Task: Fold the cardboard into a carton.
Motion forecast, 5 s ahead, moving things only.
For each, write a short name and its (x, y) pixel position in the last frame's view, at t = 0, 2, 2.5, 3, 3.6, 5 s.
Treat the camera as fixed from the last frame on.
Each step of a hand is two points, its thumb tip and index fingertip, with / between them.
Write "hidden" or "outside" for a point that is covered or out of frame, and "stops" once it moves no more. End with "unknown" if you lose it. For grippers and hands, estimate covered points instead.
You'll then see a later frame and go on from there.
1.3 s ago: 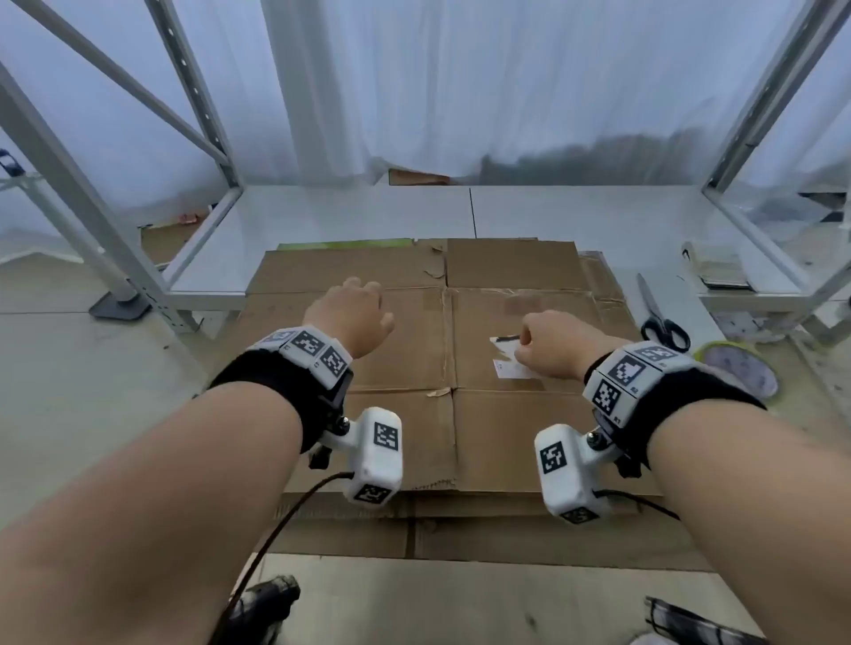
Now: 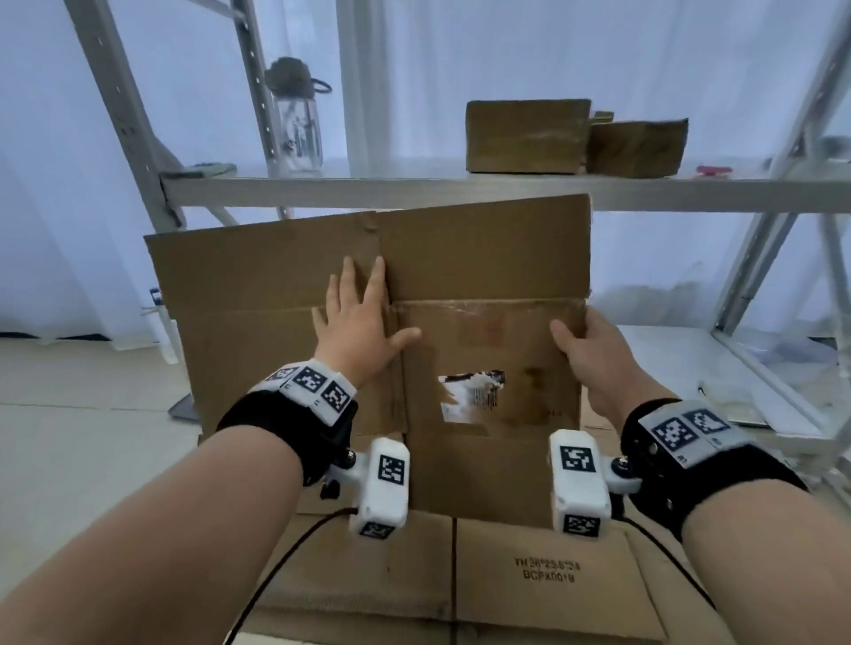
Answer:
brown cardboard carton with torn label: (392, 352) (435, 418) (431, 398) (433, 404) (449, 352) (459, 288)
left hand: (420, 326)/(377, 255) (381, 422)/(376, 424) (428, 402)/(409, 409) (432, 407)/(395, 413) (422, 367)/(411, 346) (282, 199)/(285, 217)
right hand: (553, 311)/(549, 302) (455, 437)/(488, 416) (430, 443)/(452, 424) (467, 407)/(483, 438) (473, 386)/(452, 372) (672, 181)/(681, 160)

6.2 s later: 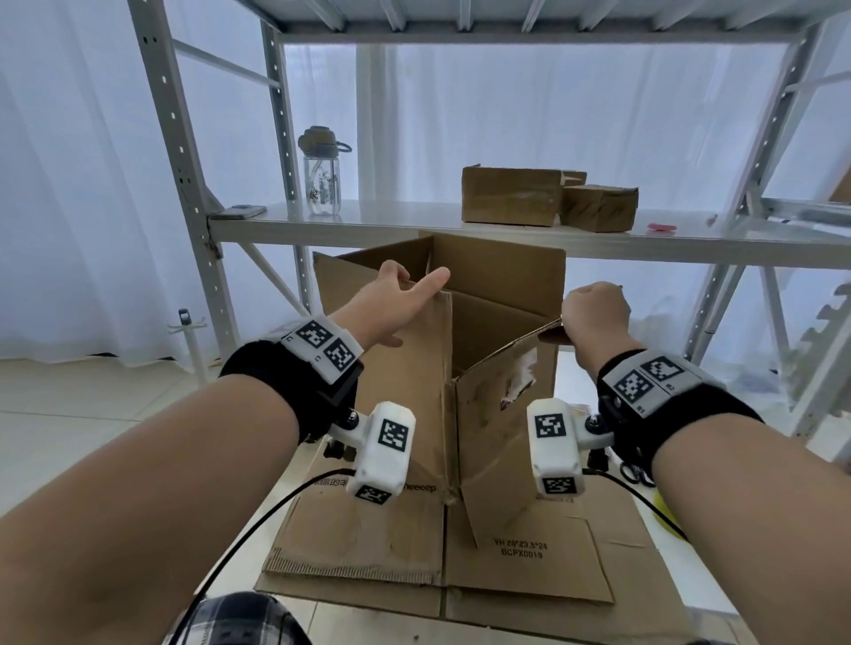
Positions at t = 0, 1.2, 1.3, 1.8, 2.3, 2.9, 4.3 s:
brown cardboard carton with torn label: (452, 372) (477, 394) (480, 398) (491, 416) (496, 425) (484, 428) (442, 369)
left hand: (444, 272)/(408, 275) (392, 273)/(403, 278) (381, 266)/(390, 269) (433, 332)/(435, 320) (439, 388)/(432, 394) (434, 412)/(443, 394) (456, 343)/(459, 341)
right hand: (576, 306)/(567, 307) (502, 292)/(535, 295) (498, 290)/(528, 304) (493, 347)/(492, 324) (486, 409)/(498, 406) (471, 411)/(477, 422) (483, 303)/(489, 300)

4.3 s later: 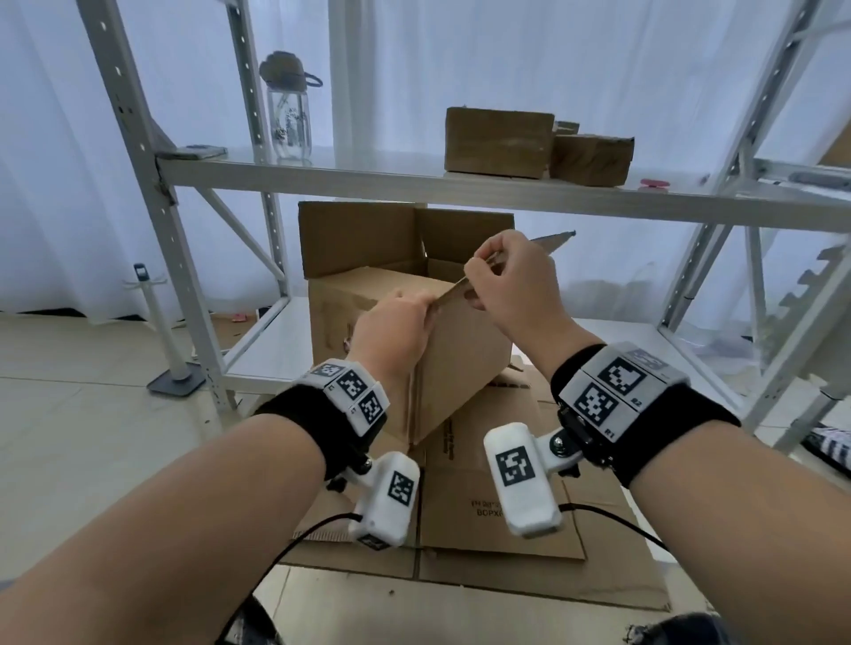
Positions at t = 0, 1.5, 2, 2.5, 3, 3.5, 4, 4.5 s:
brown cardboard carton with torn label: (419, 326) (393, 317) (402, 355) (405, 364) (415, 371) (409, 372) (405, 380) (383, 381)
left hand: (435, 299)/(439, 297) (330, 315)/(345, 300) (322, 345)/(324, 353) (365, 322)/(381, 320) (359, 340)/(386, 339) (338, 311)/(330, 301) (288, 339)/(312, 332) (282, 309)/(303, 313)
right hand: (466, 252)/(473, 249) (482, 289)/(468, 294) (469, 298)/(466, 302) (477, 345)/(468, 350) (470, 304)/(468, 290) (439, 314)/(457, 315) (415, 360)/(394, 322) (392, 375)/(362, 323)

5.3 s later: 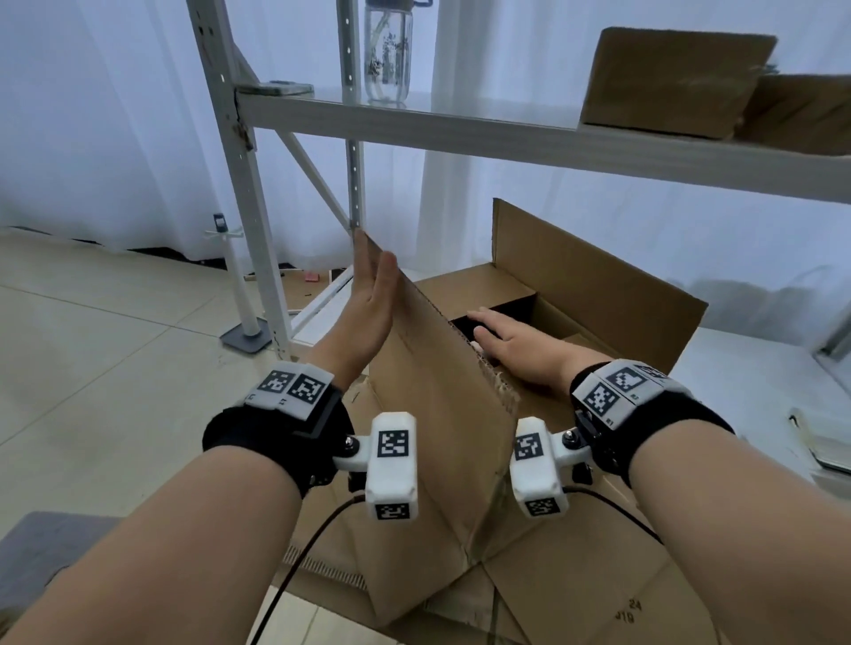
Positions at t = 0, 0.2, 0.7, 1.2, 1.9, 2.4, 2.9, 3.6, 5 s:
brown cardboard carton with torn label: (479, 392) (498, 396) (514, 424) (527, 422) (515, 423) (507, 414) (498, 390) (542, 436) (564, 436)
left hand: (390, 251)/(369, 226) (464, 315)/(430, 280) (494, 363)/(467, 332) (492, 361)/(472, 334) (479, 354)/(472, 330) (447, 329)/(434, 313) (426, 297)/(386, 274) (446, 329)/(422, 337) (618, 393)/(586, 348)
right hand: (472, 329)/(463, 315) (559, 278)/(524, 292) (551, 377)/(567, 343) (624, 375)/(704, 301) (590, 398)/(576, 376) (600, 372)/(595, 354) (551, 345)/(580, 338) (616, 374)/(634, 363) (633, 376)/(628, 347)

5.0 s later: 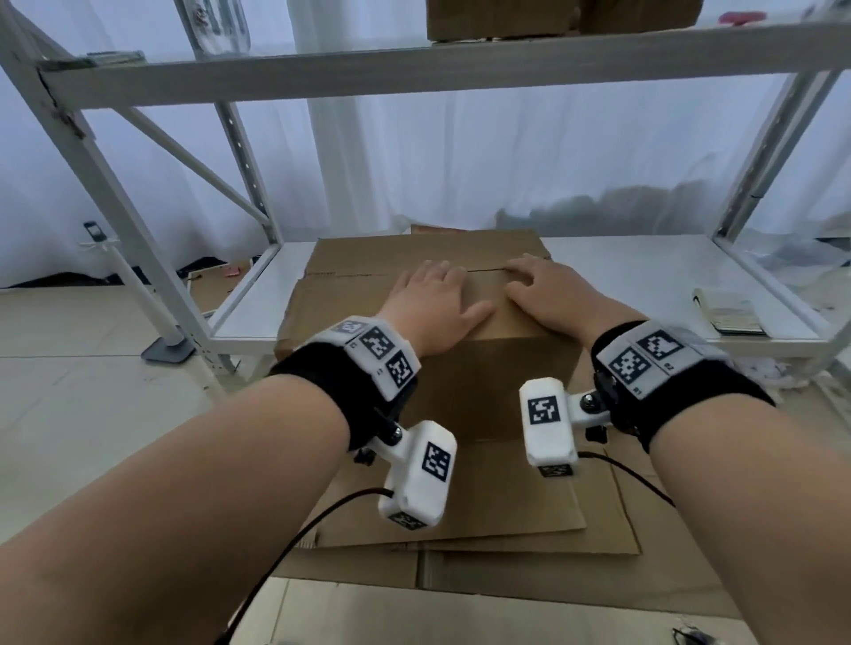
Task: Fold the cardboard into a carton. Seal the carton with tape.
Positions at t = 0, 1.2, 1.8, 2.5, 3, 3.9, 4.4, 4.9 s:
yellow tape roll: hidden (753, 374) (458, 206) (350, 230) (355, 239) (334, 257) (343, 260) (327, 272)
left hand: (489, 302)/(461, 267) (707, 331)/(708, 329) (439, 175)/(433, 160) (352, 177)/(372, 157) (366, 189)/(374, 194) (342, 185)/(341, 220) (359, 185)/(363, 219) (344, 191)/(334, 242)
right hand: (505, 283)/(503, 258) (736, 361)/(726, 347) (493, 203)/(476, 207) (400, 230)/(392, 239) (403, 235)/(404, 249) (392, 233)/(398, 250) (401, 235)/(401, 247) (391, 238)/(403, 255)

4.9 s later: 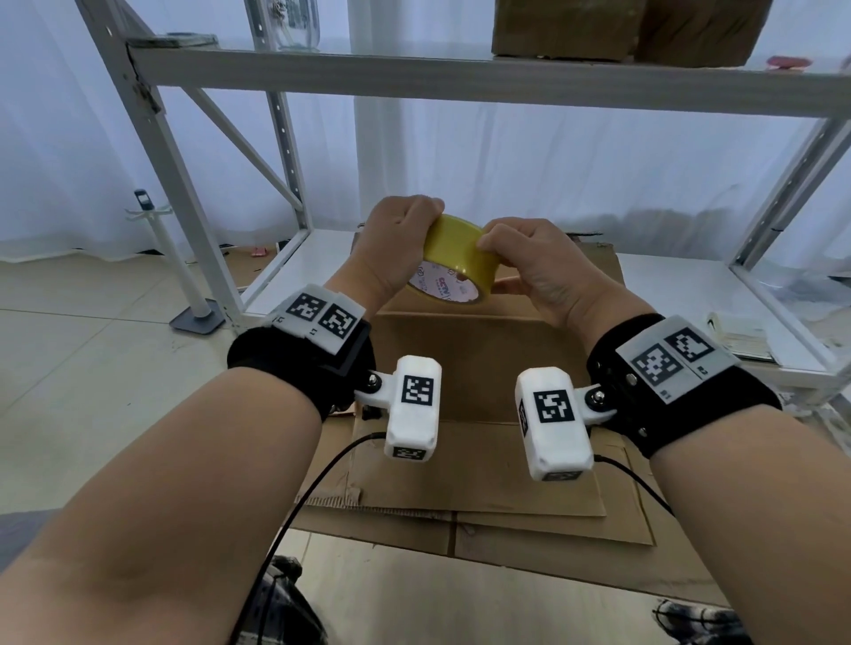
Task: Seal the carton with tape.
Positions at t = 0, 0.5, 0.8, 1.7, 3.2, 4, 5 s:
yellow tape roll: (453, 259) (447, 260) (454, 269) (450, 263) (479, 261) (482, 266) (502, 261)
left hand: (439, 190)/(426, 234) (418, 193)/(423, 225) (445, 197)/(432, 240) (432, 191)/(436, 220) (464, 187)/(468, 195) (462, 187)/(464, 199) (498, 206)/(505, 198)
right hand: (472, 236)/(485, 252) (472, 238)/(479, 252) (470, 242)/(481, 258) (475, 244)/(483, 254) (505, 224)/(494, 213) (506, 221)/(492, 220) (517, 200)/(499, 207)

